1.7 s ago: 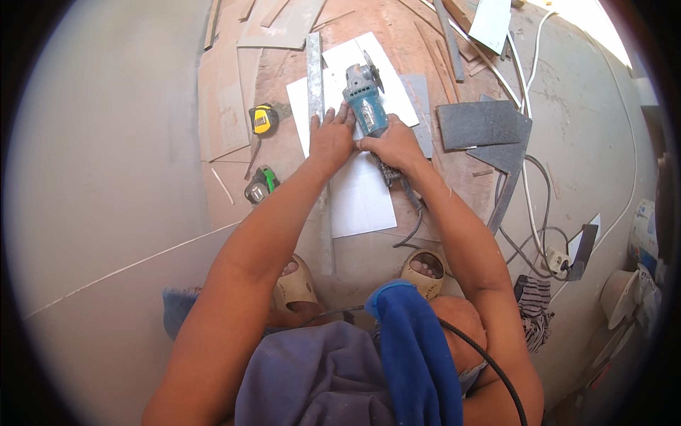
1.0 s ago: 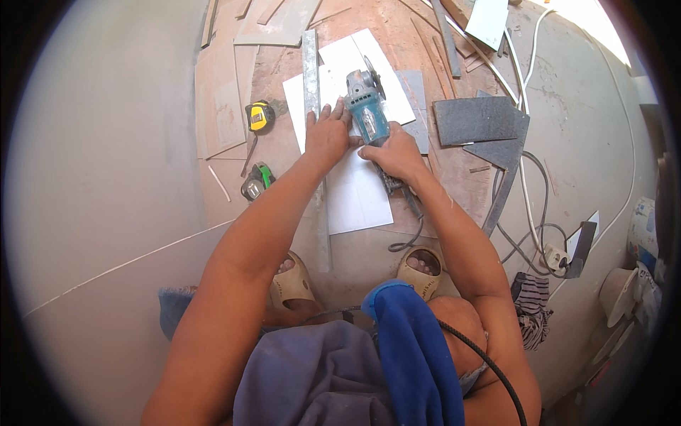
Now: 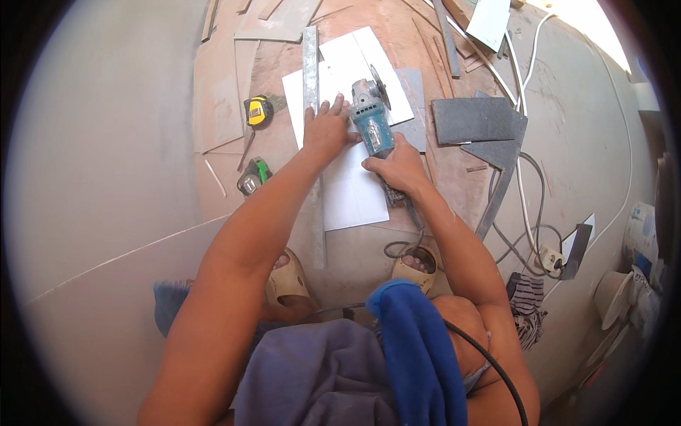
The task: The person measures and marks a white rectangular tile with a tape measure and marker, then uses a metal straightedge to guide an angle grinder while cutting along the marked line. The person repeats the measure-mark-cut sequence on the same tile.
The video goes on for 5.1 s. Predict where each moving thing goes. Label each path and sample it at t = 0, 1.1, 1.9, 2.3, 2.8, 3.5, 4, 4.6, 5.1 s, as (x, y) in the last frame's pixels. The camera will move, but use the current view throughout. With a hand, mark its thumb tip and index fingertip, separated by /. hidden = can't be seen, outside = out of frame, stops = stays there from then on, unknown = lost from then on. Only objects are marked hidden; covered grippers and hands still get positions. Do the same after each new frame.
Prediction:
teal angle grinder: (373, 127) (381, 142) (375, 134) (377, 138) (381, 144) (382, 148) (386, 158) (425, 149) (433, 150)
small white rectangular tile: (347, 70) (348, 78) (347, 79) (347, 77) (348, 77) (350, 78) (351, 79) (353, 83) (354, 84)
right hand: (369, 164)/(390, 146) (374, 179)/(397, 157) (368, 168)/(389, 151) (371, 174)/(393, 156) (373, 181)/(395, 160) (376, 186)/(398, 164) (380, 193)/(398, 165) (409, 182)/(427, 160) (416, 181)/(433, 165)

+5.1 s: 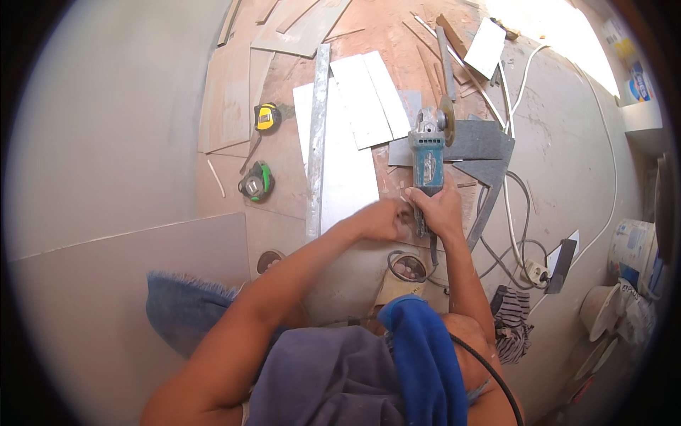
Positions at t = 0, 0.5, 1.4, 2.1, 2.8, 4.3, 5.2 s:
teal angle grinder: (429, 164) (435, 162) (536, 161) (556, 184) (558, 188) (551, 197) (551, 197)
small white rectangular tile: (361, 100) (361, 100) (361, 100) (361, 100) (361, 100) (364, 84) (328, 134)
black and white marker: hidden (418, 213) (418, 213) (418, 213) (418, 213) (383, 111) (393, 145)
left hand: (408, 236)/(409, 218) (423, 240)/(409, 218) (359, 168)/(348, 152) (245, 159)/(239, 143) (245, 172)/(239, 156) (264, 172)/(257, 159) (267, 139)/(272, 139)
right hand: (412, 191)/(427, 178) (414, 187)/(433, 174) (516, 174)/(546, 176) (543, 192)/(562, 201) (551, 207)/(565, 217) (381, 100)/(380, 108) (386, 144)/(392, 149)

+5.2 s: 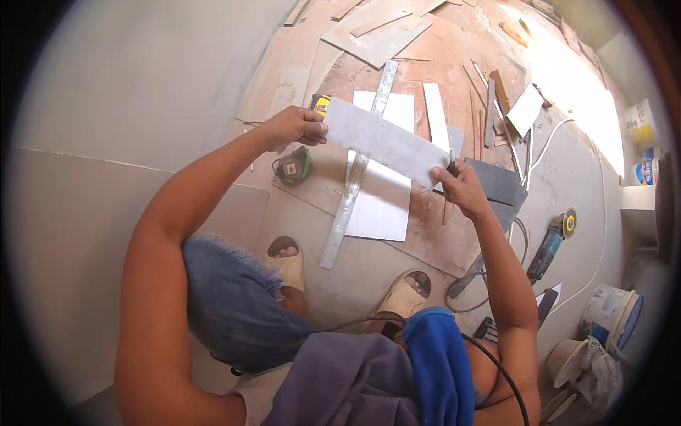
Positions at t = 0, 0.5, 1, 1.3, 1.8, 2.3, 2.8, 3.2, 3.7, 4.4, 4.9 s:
small white rectangular tile: (385, 142) (399, 151) (389, 181) (387, 185) (386, 188) (385, 188) (384, 188) (385, 188) (386, 182) (399, 187) (413, 179)
black and white marker: (452, 168) (472, 165) (454, 177) (450, 182) (442, 187) (445, 179) (411, 195) (413, 193) (413, 182) (415, 173) (428, 197)
left hand: (326, 127)/(328, 130) (339, 154)/(338, 158) (334, 195)/(339, 193) (327, 199)/(333, 194) (303, 174)/(298, 144) (299, 182)/(294, 146) (315, 183)/(325, 150) (302, 182)/(309, 151) (299, 181)/(305, 148) (302, 178)/(299, 136) (318, 153)/(319, 148)
right hand: (436, 167)/(435, 172) (460, 157)/(456, 163) (439, 178)/(441, 186) (436, 185)/(435, 193) (433, 191)/(440, 200) (437, 184)/(440, 183) (419, 206)/(418, 180) (425, 199)/(420, 174) (427, 193)/(417, 160) (411, 181)/(412, 183) (412, 193)/(409, 195)

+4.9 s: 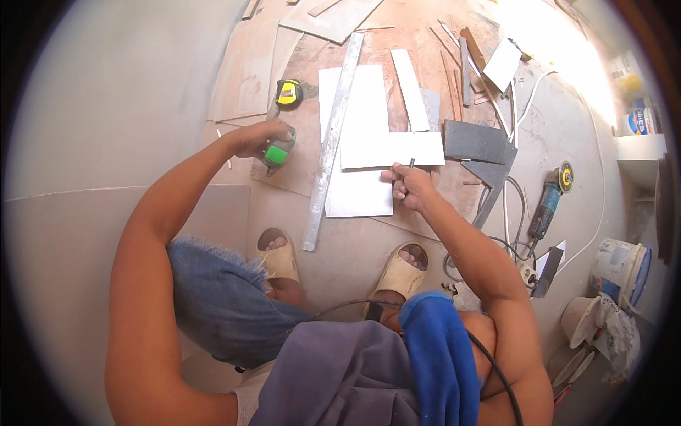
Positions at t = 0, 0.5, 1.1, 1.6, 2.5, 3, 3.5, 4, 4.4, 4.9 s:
black and white marker: (411, 166) (371, 179) (456, 134) (466, 121) (390, 126) (387, 127) (386, 128) (392, 124) (402, 122) (422, 135)
green tape measure: (277, 151) (329, 208) (274, 174) (277, 170) (280, 170) (281, 172) (280, 172) (281, 173) (281, 171) (281, 178)
left hand: (288, 139)/(291, 133) (363, 204)/(359, 194) (305, 158)/(286, 162) (306, 151)/(286, 155) (311, 150)/(291, 155) (310, 149)/(291, 156) (310, 150)/(292, 156) (309, 149)/(291, 156) (309, 148)/(290, 154) (308, 162)/(290, 164)
right hand: (394, 164)/(391, 167) (354, 188)/(356, 194) (444, 140)/(446, 143) (469, 110)/(457, 122) (373, 129)/(374, 131) (371, 130)/(373, 135) (371, 131)/(372, 135) (376, 125)/(375, 127) (388, 121)/(384, 122) (401, 130)/(396, 129)

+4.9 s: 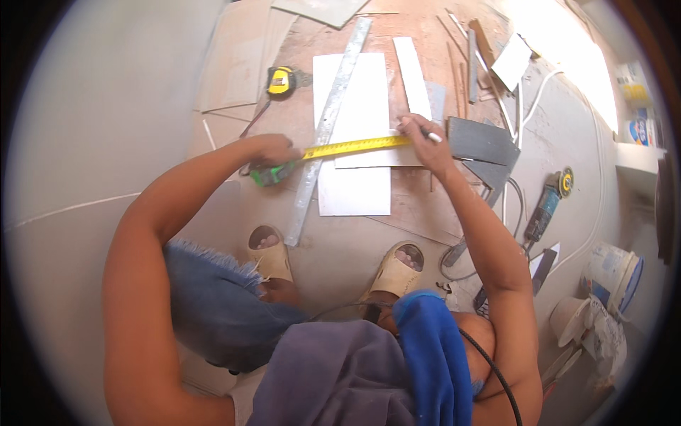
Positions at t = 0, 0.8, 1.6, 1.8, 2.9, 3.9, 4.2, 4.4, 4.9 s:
small white rectangular tile: (386, 149) (386, 149) (386, 149) (386, 149) (386, 149) (394, 153) (394, 165) (391, 164) (372, 135)
black and white marker: (424, 131) (400, 154) (386, 161) (385, 162) (452, 113) (401, 153) (399, 151) (393, 160) (389, 152)
green tape measure: (272, 173) (272, 191) (273, 196) (273, 197) (260, 180) (235, 161) stops
long metal straightedge: (325, 127) (325, 127) (325, 127) (325, 127) (325, 127) (323, 128) (319, 126) (322, 118) (320, 100)
left hand: (301, 156)/(282, 156) (302, 177)/(286, 174) (302, 181)/(286, 180) (302, 180)/(286, 180) (291, 182)/(276, 163) (327, 154)/(306, 138) (323, 146)/(304, 136) (329, 135)/(310, 133) (336, 113)/(319, 109)
right hand: (402, 125)/(396, 122) (385, 152)/(381, 151) (372, 165)/(372, 166) (370, 165)/(371, 166) (431, 117)/(436, 112) (396, 170)/(417, 148) (390, 164)/(415, 152) (388, 168)/(412, 157) (370, 150)/(370, 159)

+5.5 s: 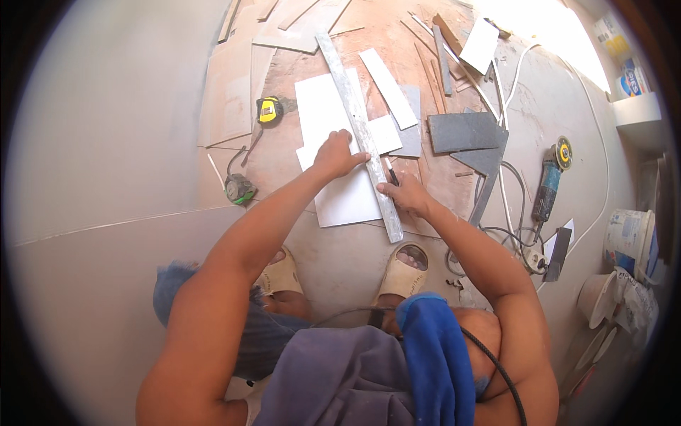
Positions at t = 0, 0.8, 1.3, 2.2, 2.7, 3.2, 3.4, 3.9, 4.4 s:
black and white marker: (392, 174) (391, 179) (394, 178) (395, 174) (400, 123) (385, 132) (387, 138) (401, 158) hidden
long metal straightedge: (364, 135) (365, 134) (365, 135) (366, 132) (366, 130) (365, 131) (365, 131) (366, 132) (384, 124)
left hand: (369, 158)/(344, 136) (367, 170)/(352, 122) stops
right hand: (379, 190)/(385, 188) (379, 191)/(391, 195) (383, 192)/(391, 193) (384, 183)/(393, 191) (392, 121)/(390, 118) (381, 135)/(379, 128) (384, 142)/(382, 135) (397, 168)/(399, 167) (391, 182)/(407, 172)

